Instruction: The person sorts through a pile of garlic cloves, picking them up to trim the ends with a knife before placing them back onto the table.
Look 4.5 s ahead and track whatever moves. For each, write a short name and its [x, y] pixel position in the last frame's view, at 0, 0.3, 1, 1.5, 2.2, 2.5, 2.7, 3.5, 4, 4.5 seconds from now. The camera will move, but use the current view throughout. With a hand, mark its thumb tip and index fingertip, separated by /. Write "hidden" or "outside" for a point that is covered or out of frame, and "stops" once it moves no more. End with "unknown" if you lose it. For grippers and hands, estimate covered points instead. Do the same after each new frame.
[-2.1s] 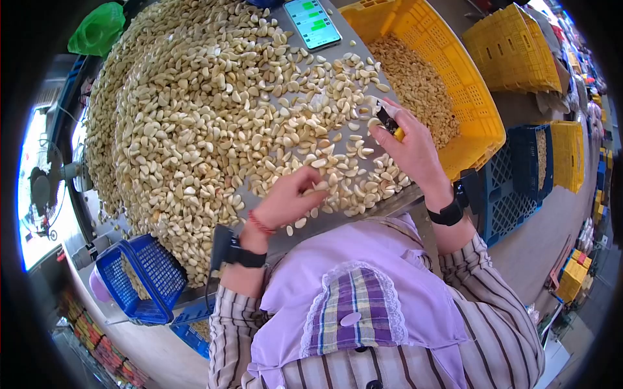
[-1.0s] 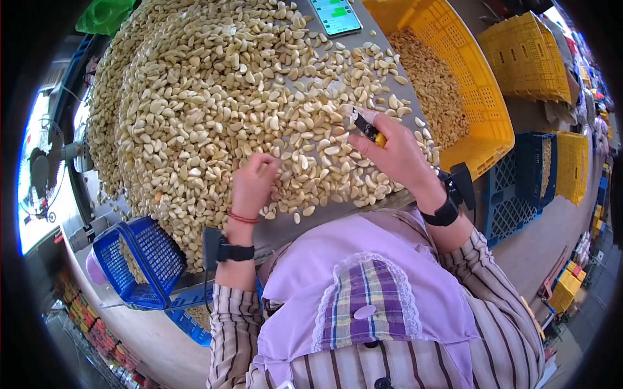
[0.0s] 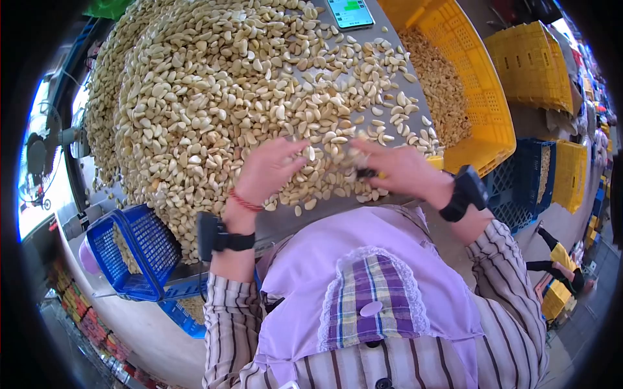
yellow utility knife: [387, 172] [439, 131] [410, 136] [417, 136] [413, 135] [405, 140] [385, 149] [408, 143] [435, 121] [370, 144]
handful of garlic cloves: hidden [261, 156] hidden hidden [330, 138] [318, 155] [208, 174] hidden hidden [231, 188]
left hand: [298, 151]/[300, 145] [272, 139]/[278, 140] [319, 157]/[313, 155] [322, 139]/[325, 138] [339, 146]/[340, 143] [315, 137]/[327, 144] [188, 173]/[203, 159] [290, 176]/[289, 165] [296, 167]/[300, 163] [217, 186]/[230, 184]
right hand: [374, 180]/[356, 159] [421, 133]/[423, 109] [386, 139]/[388, 109] [394, 138]/[400, 114] [388, 137]/[397, 124] [381, 143]/[386, 122] [358, 156]/[355, 121] [390, 148]/[384, 134] [412, 113]/[414, 106] [346, 151]/[350, 131]

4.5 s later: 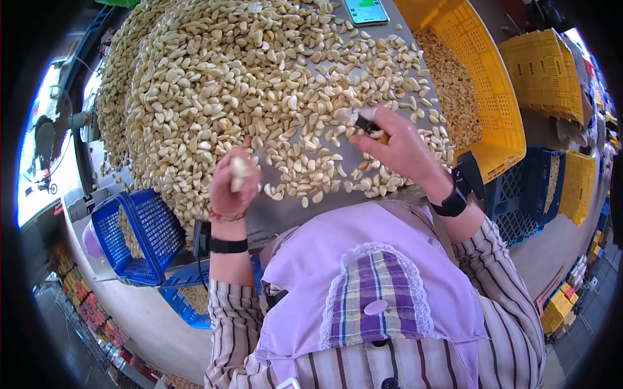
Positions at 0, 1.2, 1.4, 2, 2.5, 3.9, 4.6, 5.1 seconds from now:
yellow utility knife: [381, 136] [436, 114] [382, 97] [405, 137] [388, 141] stops
handful of garlic cloves: hidden hidden hidden hidden hidden [258, 133] [263, 117] hidden
left hand: [225, 169]/[238, 169] [266, 183]/[267, 174] [188, 103]/[195, 84] [214, 127]/[220, 114] [267, 126]/[260, 118] [275, 137]/[276, 129] [271, 119]/[267, 113] [311, 145]/[300, 142]
right hand: [357, 142]/[361, 123] [414, 111]/[417, 102] [359, 97]/[366, 78] [398, 89]/[371, 94] [378, 119]/[359, 120] [381, 122]/[361, 123] stops

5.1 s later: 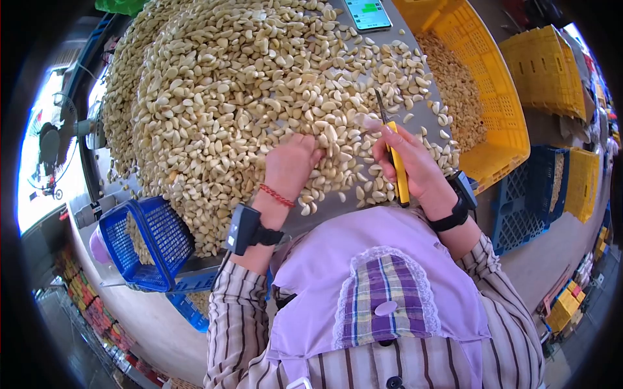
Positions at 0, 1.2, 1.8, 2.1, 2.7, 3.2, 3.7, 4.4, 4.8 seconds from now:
yellow utility knife: [396, 150] [396, 151] [398, 151] [387, 163] [366, 172] [367, 160] [387, 155] [391, 160] [397, 158]
handful of garlic cloves: hidden [295, 129] [286, 139] [298, 146] [321, 159] [300, 169] hidden hidden hidden
left hand: [320, 152]/[308, 149] [305, 128]/[301, 119] [295, 137]/[291, 133] [295, 148]/[296, 145] [319, 163]/[314, 157] [298, 176]/[291, 171] [127, 222]/[107, 222] [275, 135]/[282, 133] [307, 147]/[298, 144]
right hand: [385, 127]/[372, 133] [384, 127]/[373, 137] [388, 128]/[376, 138] [375, 142]/[363, 143] [351, 186]/[341, 139] [353, 169]/[339, 141] [378, 130]/[363, 113] [381, 133]/[369, 128] [389, 129]/[376, 125]

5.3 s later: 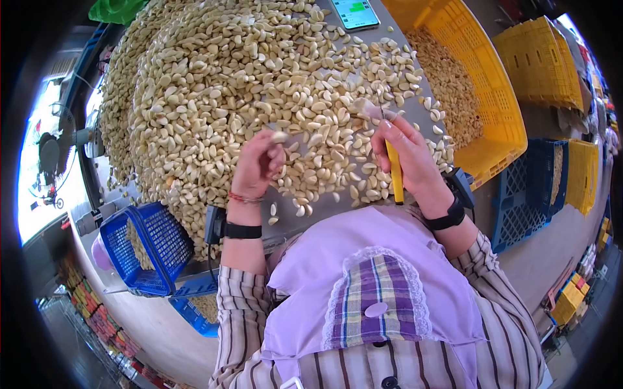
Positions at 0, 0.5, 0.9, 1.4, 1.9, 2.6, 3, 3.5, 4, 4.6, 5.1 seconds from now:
handful of garlic cloves: [278, 138] [294, 129] [286, 145] [223, 172] [271, 157] [237, 146] [217, 140] hidden hidden hidden [222, 157]
left hand: [276, 139]/[284, 137] [302, 133]/[303, 128] [289, 142]/[291, 136] [208, 168]/[220, 157] [280, 164]/[279, 162] [272, 168]/[272, 158] [222, 130]/[229, 129] [241, 135]/[237, 131] [247, 130]/[245, 126] [261, 122]/[251, 124] [213, 130]/[224, 128]

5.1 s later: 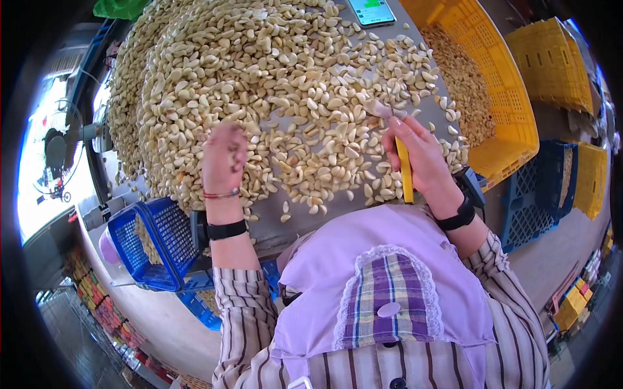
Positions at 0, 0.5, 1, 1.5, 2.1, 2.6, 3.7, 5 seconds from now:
yellow utility knife: [402, 151] [403, 152] [372, 170] [429, 138] [429, 142] [424, 144] [435, 140] [433, 143]
handful of garlic cloves: [235, 154] [261, 152] [327, 157] hidden hidden hidden hidden hidden
left hand: [226, 126]/[237, 124] [261, 150]/[259, 141] [338, 171]/[321, 158] [106, 252]/[106, 250] [352, 154]/[355, 147] [343, 153]/[334, 149] [361, 129]/[363, 126] [340, 156]/[332, 152]
right hand: [395, 119]/[383, 122] [394, 122]/[382, 119] [356, 179]/[341, 140] [431, 112]/[414, 95] [429, 112]/[412, 102] [424, 111]/[406, 108] [435, 107]/[420, 107] [434, 111]/[418, 109]

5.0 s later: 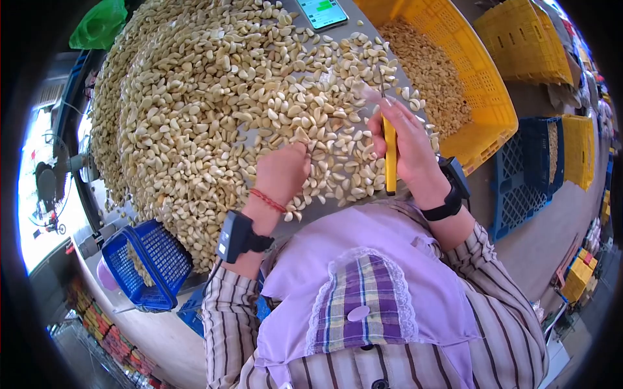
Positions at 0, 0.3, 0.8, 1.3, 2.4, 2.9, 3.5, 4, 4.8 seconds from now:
yellow utility knife: [389, 134] [391, 135] [384, 135] [378, 139] [375, 142] stops
handful of garlic cloves: hidden [235, 169] hidden hidden hidden hidden [124, 280] hidden hidden
left hand: [305, 161]/[297, 159] [240, 163]/[244, 155] [280, 177]/[278, 177] [294, 159]/[283, 157] [278, 183]/[274, 177] [293, 189]/[286, 176] [110, 270]/[110, 264] [276, 208]/[269, 203] [281, 190]/[281, 186]
right hand: [385, 102]/[371, 103] [387, 103]/[373, 105] [379, 104]/[365, 104] [370, 106]/[357, 108] [368, 111]/[354, 111] [365, 111]/[353, 116] [365, 110]/[350, 111] stops

